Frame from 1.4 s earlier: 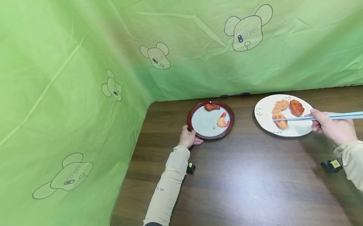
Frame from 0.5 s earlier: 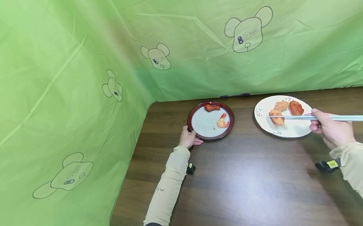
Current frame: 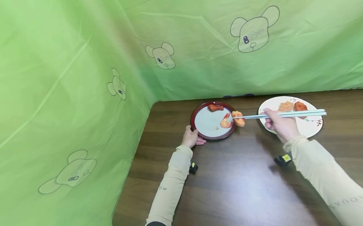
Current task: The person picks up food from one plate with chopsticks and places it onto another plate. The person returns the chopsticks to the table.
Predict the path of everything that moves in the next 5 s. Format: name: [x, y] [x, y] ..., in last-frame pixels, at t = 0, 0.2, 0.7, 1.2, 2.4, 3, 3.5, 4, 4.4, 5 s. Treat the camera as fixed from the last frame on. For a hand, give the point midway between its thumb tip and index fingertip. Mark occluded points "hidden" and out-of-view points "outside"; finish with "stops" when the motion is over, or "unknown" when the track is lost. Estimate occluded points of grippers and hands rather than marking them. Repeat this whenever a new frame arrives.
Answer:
light blue chopsticks: [278, 115] [255, 116] [228, 119] [223, 118] [277, 110] [333, 118] [331, 118] [323, 116] [320, 116] [320, 118]
golden grilled chicken wing: [238, 119] [221, 120] [203, 121] stops
right hand: [268, 111] [247, 113] [222, 115] [219, 114] [268, 103] [324, 110] [327, 110] [315, 108] [310, 108] [311, 111]

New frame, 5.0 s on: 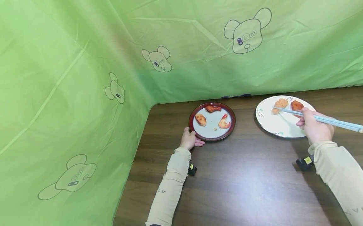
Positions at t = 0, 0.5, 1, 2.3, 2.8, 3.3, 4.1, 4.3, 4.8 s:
light blue chopsticks: [315, 117] [315, 117] [296, 120] [234, 140] [235, 141] [240, 138] [242, 137] [243, 136] [235, 128]
pale breaded fried drumstick: [280, 105] [278, 102] [257, 104] [207, 129] [206, 130] [209, 129] stops
right hand: [307, 111] [307, 109] [285, 111] [225, 139] [227, 141] [231, 136] [234, 135] [235, 133] [229, 127]

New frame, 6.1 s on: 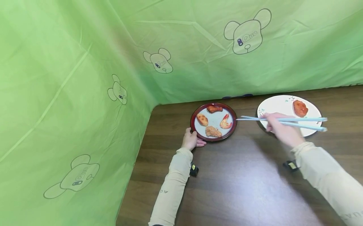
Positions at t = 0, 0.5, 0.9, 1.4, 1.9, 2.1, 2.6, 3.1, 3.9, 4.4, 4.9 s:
light blue chopsticks: [281, 121] [340, 111] [341, 112] [333, 112] [324, 117] [325, 117] [328, 116] [329, 116] [318, 114] [311, 114] [312, 117]
reddish-brown chicken piece: [300, 109] [300, 109] [300, 109] [299, 109] [293, 109] [291, 110] [293, 111] [289, 111] [276, 114] [272, 113] [269, 115]
right hand: [269, 116] [342, 105] [347, 106] [334, 105] [319, 113] [319, 113] [324, 110] [328, 110] [310, 109] [302, 109] [305, 111]

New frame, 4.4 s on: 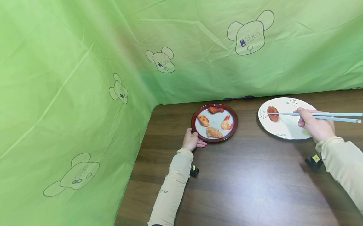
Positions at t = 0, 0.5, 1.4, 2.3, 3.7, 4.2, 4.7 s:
light blue chopsticks: [312, 116] [313, 118] [309, 118] [250, 119] [247, 119] [263, 127] [273, 170]
reddish-brown chicken piece: [273, 114] [270, 116] [260, 114] [217, 119] stops
right hand: [303, 110] [306, 112] [298, 112] [244, 114] [242, 114] [254, 126] [265, 164]

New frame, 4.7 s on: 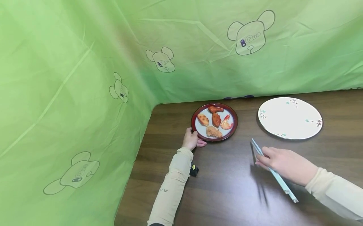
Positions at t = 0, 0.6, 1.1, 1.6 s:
light blue chopsticks: [273, 169] [258, 168] [253, 165] hidden

